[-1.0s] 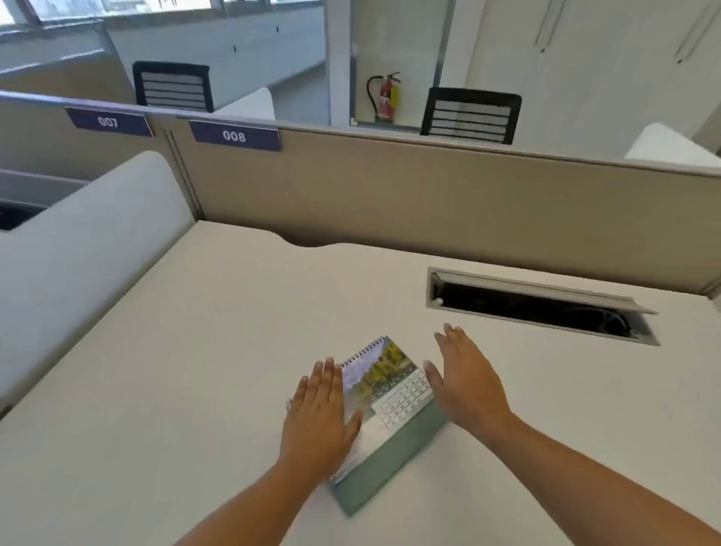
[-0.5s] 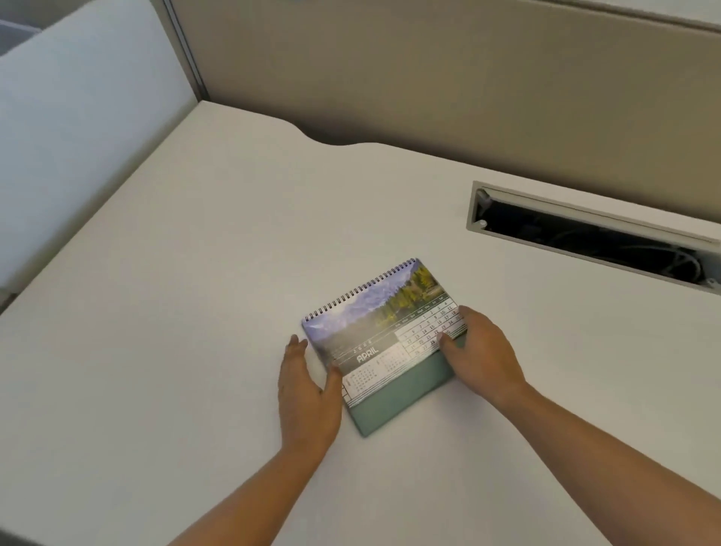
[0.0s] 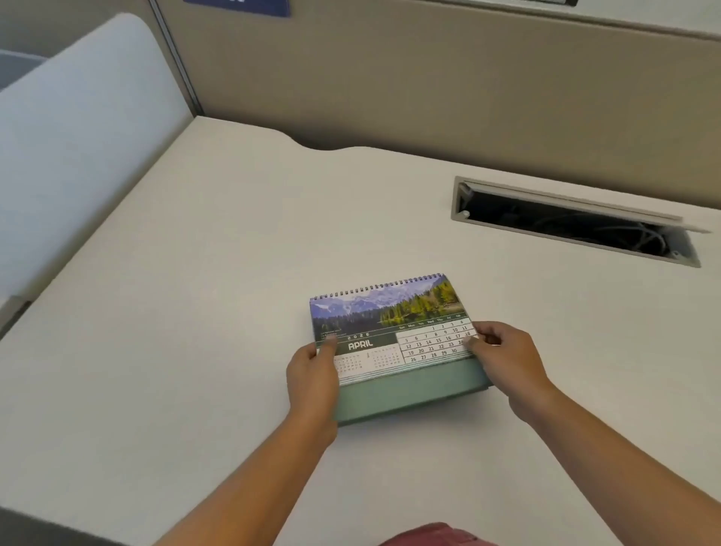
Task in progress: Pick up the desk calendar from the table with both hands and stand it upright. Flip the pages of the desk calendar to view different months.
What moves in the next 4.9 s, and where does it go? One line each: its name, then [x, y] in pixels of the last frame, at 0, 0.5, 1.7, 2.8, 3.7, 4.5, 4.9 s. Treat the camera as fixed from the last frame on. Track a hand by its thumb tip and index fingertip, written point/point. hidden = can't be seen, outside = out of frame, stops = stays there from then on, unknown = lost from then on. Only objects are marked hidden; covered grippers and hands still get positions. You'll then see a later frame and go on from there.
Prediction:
spiral-bound desk calendar: [398, 346] [411, 381] [414, 397] [412, 422] [407, 405] [408, 417] [407, 421]
left hand: [329, 338]/[340, 346] [315, 336]/[353, 351] [295, 345]/[345, 347] [293, 346]/[346, 346] [289, 351]/[346, 356] stops
right hand: [468, 340]/[460, 329] [489, 384]/[477, 363] [518, 398]/[516, 400] [611, 251]/[536, 246] [498, 404]/[492, 397] [554, 378]/[532, 375] [625, 317]/[554, 306]

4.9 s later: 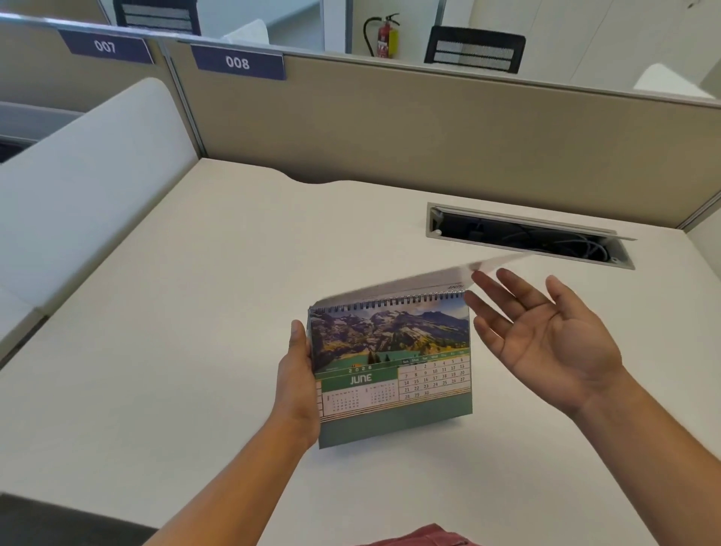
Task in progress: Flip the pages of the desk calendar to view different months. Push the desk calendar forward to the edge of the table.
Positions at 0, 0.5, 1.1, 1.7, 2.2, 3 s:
spiral-bound desk calendar: [393, 369] [393, 369] [401, 366] [397, 298] [372, 208] [368, 210]
left hand: [295, 325]/[342, 337] [297, 322]/[337, 331] [325, 307]/[353, 329] [324, 270]/[318, 290] [307, 171]/[329, 199] [315, 201]/[332, 219]
right hand: [546, 276]/[496, 272] [503, 263]/[471, 269] [482, 307]/[464, 324] [464, 247]/[460, 273] [424, 158]/[426, 176] [415, 172]/[410, 209]

